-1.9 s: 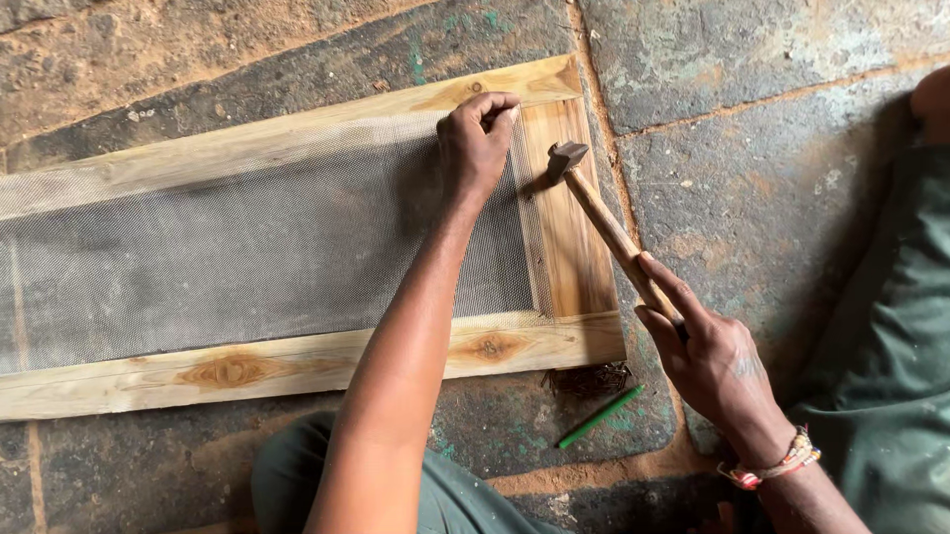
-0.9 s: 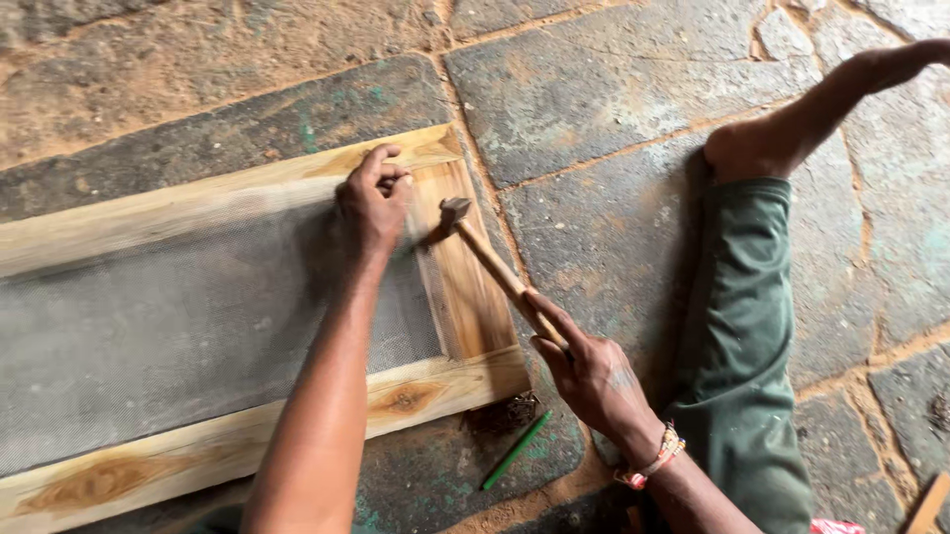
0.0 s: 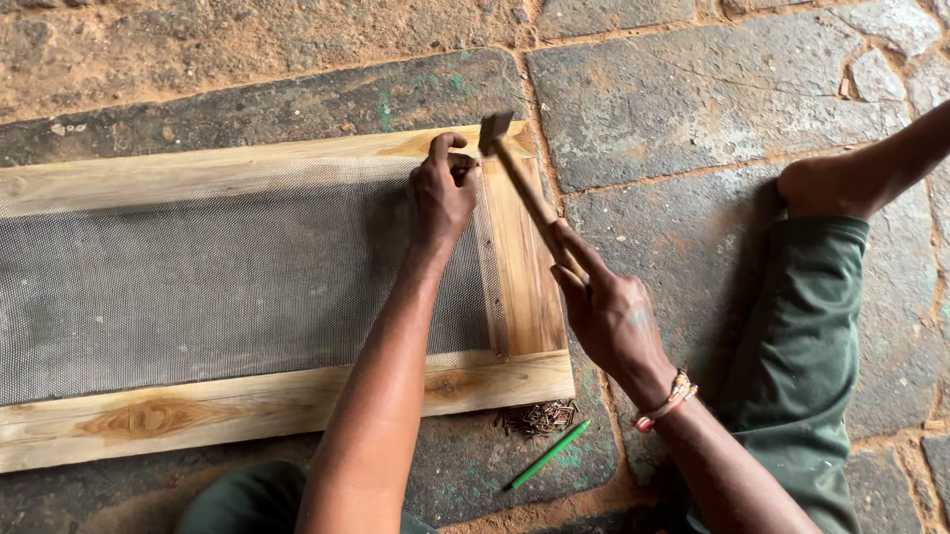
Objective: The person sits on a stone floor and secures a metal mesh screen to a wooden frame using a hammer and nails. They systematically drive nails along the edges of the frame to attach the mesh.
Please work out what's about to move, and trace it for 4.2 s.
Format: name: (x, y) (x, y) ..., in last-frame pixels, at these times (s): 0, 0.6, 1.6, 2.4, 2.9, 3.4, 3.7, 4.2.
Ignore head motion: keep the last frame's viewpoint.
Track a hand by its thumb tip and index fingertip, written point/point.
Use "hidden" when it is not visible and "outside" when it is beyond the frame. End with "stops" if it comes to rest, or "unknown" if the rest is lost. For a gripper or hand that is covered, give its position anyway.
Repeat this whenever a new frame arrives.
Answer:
wooden-handled hammer: (536, 205) (556, 196) (529, 217) (530, 220) (550, 197) (647, 281) (667, 287) (667, 287)
rectangular wooden frame: (200, 289) (200, 289) (200, 289) (200, 289) (200, 289) (200, 289) (200, 289) (193, 267)
metal mesh screen: (208, 282) (208, 282) (208, 282) (208, 282) (208, 282) (208, 282) (208, 282) (189, 261)
left hand: (466, 164)/(459, 144) (449, 151)/(445, 123) (442, 145)/(429, 146) (443, 149)/(432, 145) (453, 146)/(431, 141) (456, 159)/(418, 94) (243, 326)/(198, 300) (197, 430)/(158, 398)
right hand: (558, 273)/(559, 227) (571, 274)/(580, 224) (562, 277)/(563, 235) (565, 279)/(563, 237) (561, 271)/(565, 226) (650, 323)/(662, 293) (583, 398)/(595, 347) (567, 351)/(565, 331)

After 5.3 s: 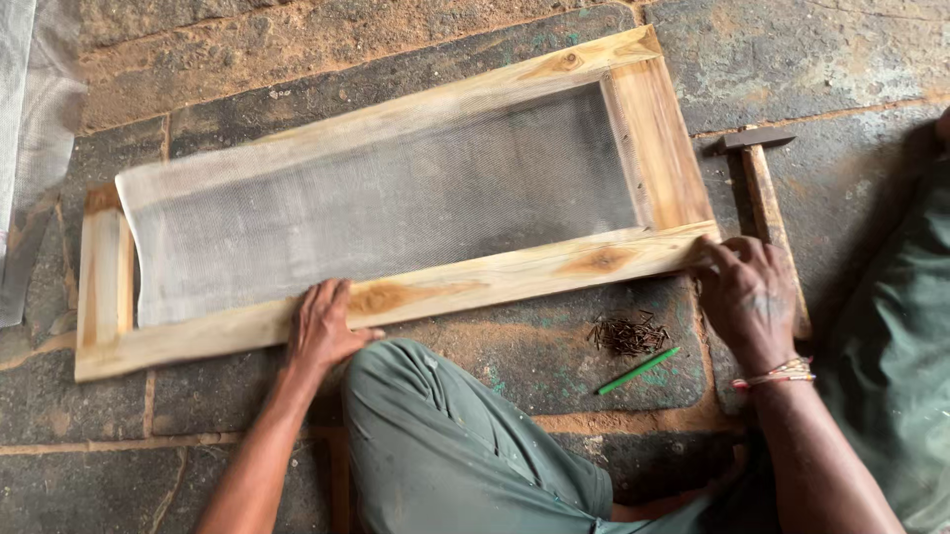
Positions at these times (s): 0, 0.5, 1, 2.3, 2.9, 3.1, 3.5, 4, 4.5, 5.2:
rectangular wooden frame: (386, 205) (401, 212) (413, 217) (366, 232) (374, 231) stops
metal mesh screen: (386, 196) (419, 206) (415, 210) (366, 239) (379, 230) stops
left hand: (376, 334)/(345, 279) (181, 298)/(173, 317) (145, 315)/(151, 319) (147, 381)/(100, 391) (567, 292)/(583, 244) (555, 289)/(584, 250) (562, 294)/(584, 249) (572, 292)/(583, 248) (573, 293)/(584, 248) (563, 294)/(582, 251)

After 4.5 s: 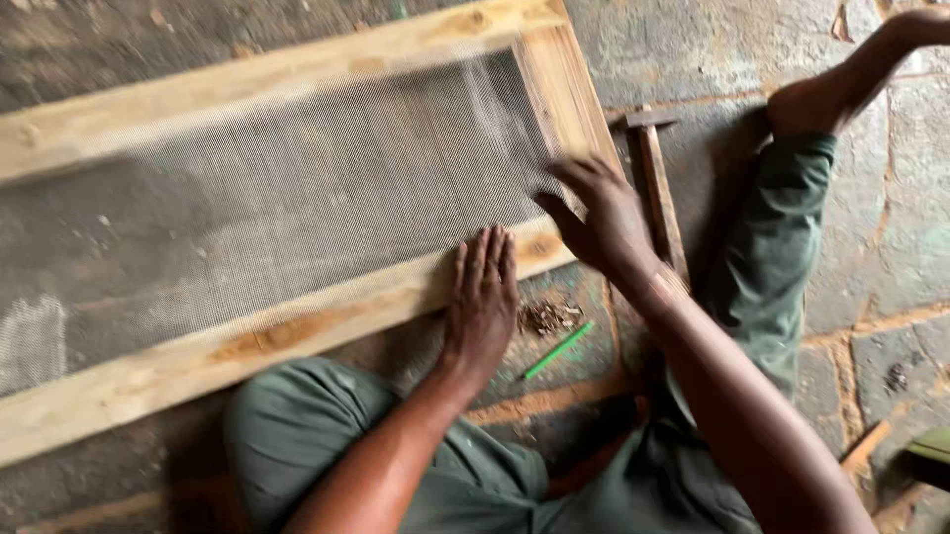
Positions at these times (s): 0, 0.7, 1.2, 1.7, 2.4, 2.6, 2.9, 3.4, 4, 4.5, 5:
wooden-handled hammer: (659, 196) (659, 196) (659, 196) (659, 196) (659, 196) (659, 196) (659, 196) (659, 196) (679, 209) (600, 286) (599, 289)
small nail: hidden hidden hidden (548, 298) (506, 234) (523, 223) (529, 225) (521, 217) (519, 221) stops
left hand: (493, 281)/(504, 234) (482, 281)/(500, 236) (489, 284)/(503, 236) (511, 273)/(512, 245) (501, 248)/(504, 238) (512, 229)/(517, 219) (520, 230)/(524, 218) (511, 229)/(526, 206) (509, 226)/(522, 214) stops
right hand: (541, 200)/(551, 169) (583, 313)/(580, 309) (549, 344)/(545, 334) (552, 302)/(551, 295) (506, 296)/(539, 222) (504, 302)/(536, 225) (505, 307)/(539, 227) (618, 244)/(660, 203) (674, 247)/(682, 238) (618, 350)/(627, 305) (615, 352)/(620, 310)

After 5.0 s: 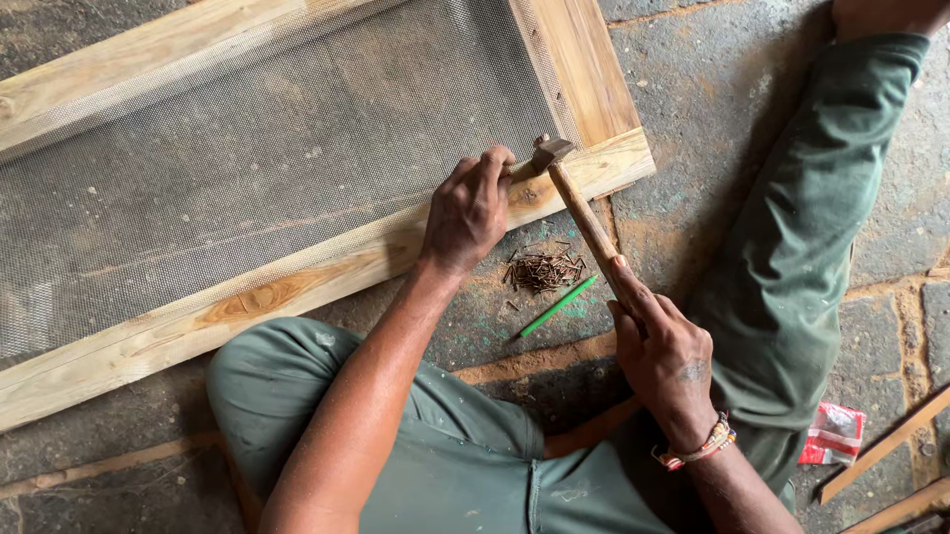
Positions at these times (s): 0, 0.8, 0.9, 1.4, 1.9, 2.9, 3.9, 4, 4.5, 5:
wooden-handled hammer: (594, 237) (586, 238) (594, 231) (593, 244) (590, 248) (540, 260) (577, 266) (599, 264) (626, 264) (627, 263)
left hand: (503, 171)/(508, 162) (493, 180)/(479, 147) (490, 193)/(472, 157) (466, 200)/(465, 171) (471, 202)/(465, 168) (460, 200)/(457, 167) (461, 201)/(464, 169) (462, 198)/(469, 167) (508, 302)/(503, 289) (476, 248)/(477, 252)
right hand: (614, 307)/(619, 260) (605, 313)/(618, 266) (610, 311)/(629, 266) (577, 322)/(604, 284) (582, 323)/(601, 284) (575, 320)/(585, 283) (593, 326)/(604, 287) (598, 324)/(620, 285) (597, 322)/(632, 281) (597, 321)/(630, 277)

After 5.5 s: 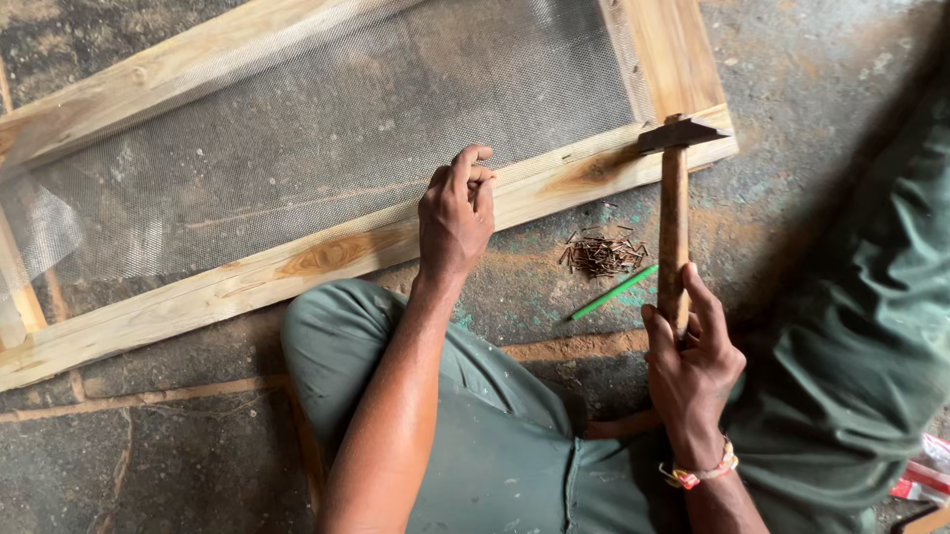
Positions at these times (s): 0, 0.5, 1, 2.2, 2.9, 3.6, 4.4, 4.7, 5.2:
wooden-handled hammer: (674, 230) (667, 231) (610, 244) (567, 248) (560, 243) (585, 225) (568, 241) (567, 231) (545, 241)
left hand: (486, 180)/(484, 151) (483, 177)/(480, 153) (487, 178)/(484, 170) (489, 173)/(482, 171) (488, 176)/(476, 162) (467, 181)/(441, 149) (468, 178)/(439, 153) (455, 179)/(423, 157) (450, 186)/(422, 158)
right hand: (650, 310)/(692, 267) (647, 312)/(688, 268) (613, 320)/(642, 278) (590, 323)/(590, 278) (578, 320)/(586, 280) (587, 310)/(599, 280) (578, 321)/(598, 274) (571, 325)/(591, 276) (560, 325)/(580, 272)

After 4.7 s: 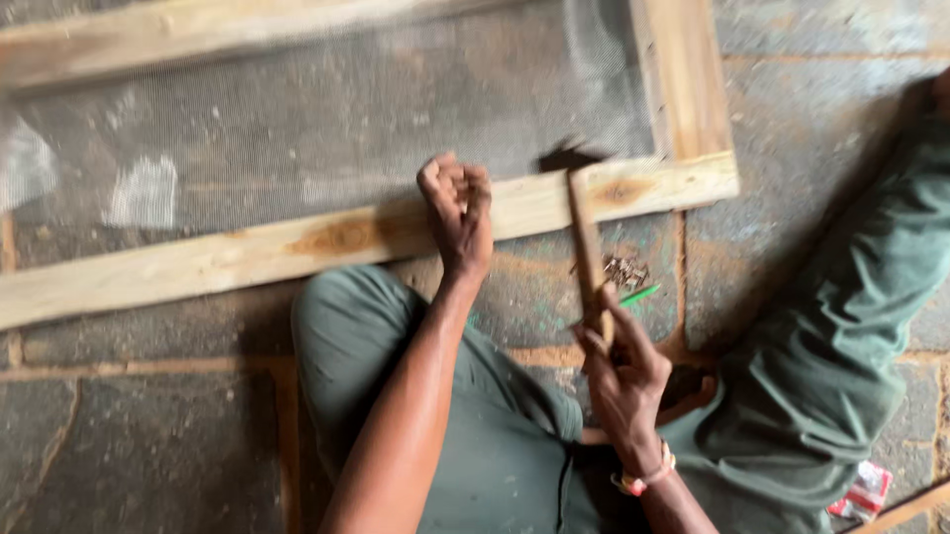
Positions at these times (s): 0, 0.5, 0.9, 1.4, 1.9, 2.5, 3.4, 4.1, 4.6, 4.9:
wooden-handled hammer: (586, 245) (565, 252) (590, 250) (606, 239) (578, 246) (599, 244) (575, 388) stops
small nail: hidden hidden hidden hidden hidden hidden hidden hidden (635, 322) (607, 351)
left hand: (483, 182)/(453, 157) (476, 188)/(452, 157) (476, 183)/(451, 157) (477, 181)/(455, 159) (476, 183)/(454, 159) (477, 182)/(457, 158) (584, 263)/(588, 258) (611, 266)/(608, 261) (635, 321)/(631, 323) (610, 356)/(622, 341)
right hand: (579, 334)/(604, 290) (571, 332)/(595, 284) (584, 328)/(602, 287) (585, 327)/(611, 281) (585, 323)/(597, 293) (602, 320)/(609, 283) (568, 397)/(582, 380) (560, 393)/(580, 379) (640, 337)/(631, 322) (606, 355)/(597, 354)

